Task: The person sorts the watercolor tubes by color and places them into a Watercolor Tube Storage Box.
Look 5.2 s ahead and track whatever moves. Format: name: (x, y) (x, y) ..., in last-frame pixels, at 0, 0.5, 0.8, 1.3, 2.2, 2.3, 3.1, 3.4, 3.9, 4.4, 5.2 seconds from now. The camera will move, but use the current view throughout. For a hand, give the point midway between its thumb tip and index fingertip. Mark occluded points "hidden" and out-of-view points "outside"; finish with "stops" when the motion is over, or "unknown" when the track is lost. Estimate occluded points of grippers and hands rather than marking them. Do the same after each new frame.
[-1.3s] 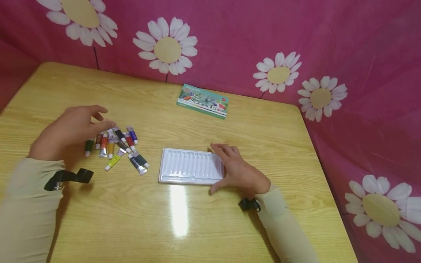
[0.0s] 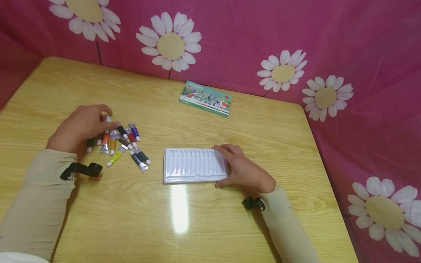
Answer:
white paint tube: (111, 126) (112, 124) (113, 123) (115, 121) (126, 116) (131, 117) (143, 121) (145, 120) (146, 118) (147, 122) (164, 139)
left hand: (122, 121) (123, 121) (125, 120) (126, 120) (140, 115) (143, 116) (152, 121) (154, 120) (153, 117) (154, 124) (171, 135)

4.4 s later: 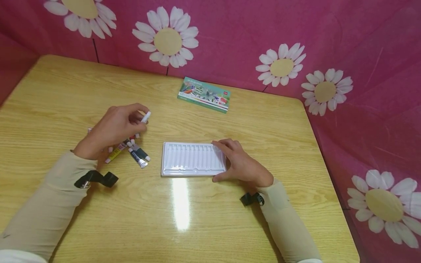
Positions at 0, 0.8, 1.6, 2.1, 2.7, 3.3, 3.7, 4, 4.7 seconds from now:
white paint tube: (145, 119) (162, 136) (171, 152) (171, 153) (171, 153) (170, 155) stops
left hand: (153, 121) (170, 132) (178, 143) (179, 146) (177, 145) (177, 149) (178, 149) stops

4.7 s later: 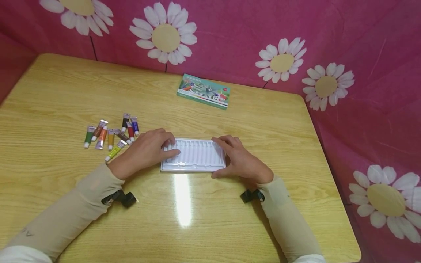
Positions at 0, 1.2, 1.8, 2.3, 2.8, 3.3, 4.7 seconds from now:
lemon yellow paint tube: (115, 151) (115, 151) (115, 151) (114, 154) (120, 151) (131, 146) (174, 153)
left hand: (180, 148) (143, 120) (128, 145) (128, 150) (130, 152) (141, 149) (179, 153)

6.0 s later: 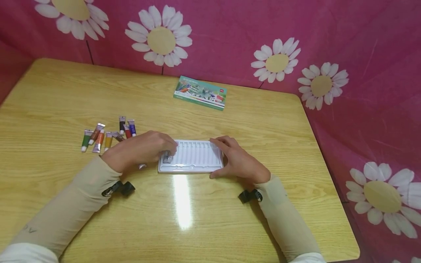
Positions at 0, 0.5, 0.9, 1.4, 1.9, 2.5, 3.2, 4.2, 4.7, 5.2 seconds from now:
left hand: (175, 152) (176, 153) (177, 152) (177, 150) (176, 155) (179, 155) (179, 157) (178, 156) (178, 156) (168, 141)

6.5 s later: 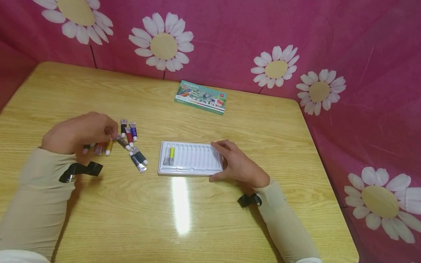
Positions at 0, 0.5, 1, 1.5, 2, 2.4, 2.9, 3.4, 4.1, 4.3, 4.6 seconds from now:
ochre paint tube: (109, 145) (114, 145) (121, 146) (127, 138) (137, 121) (151, 124) (172, 134) (174, 140) (179, 147) (179, 149) (178, 152)
left hand: (120, 141) (122, 146) (129, 149) (135, 141) (147, 130) (160, 127) (180, 134) (183, 139) (187, 146) (187, 148) (185, 150)

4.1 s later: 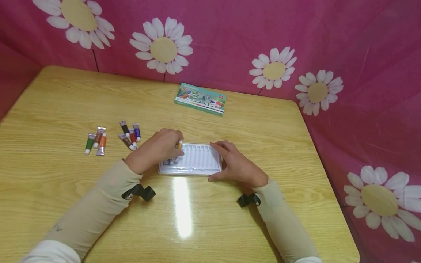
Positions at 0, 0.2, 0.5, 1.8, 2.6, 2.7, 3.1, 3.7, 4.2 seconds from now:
ochre paint tube: (179, 148) (179, 149) (177, 152) (177, 156) stops

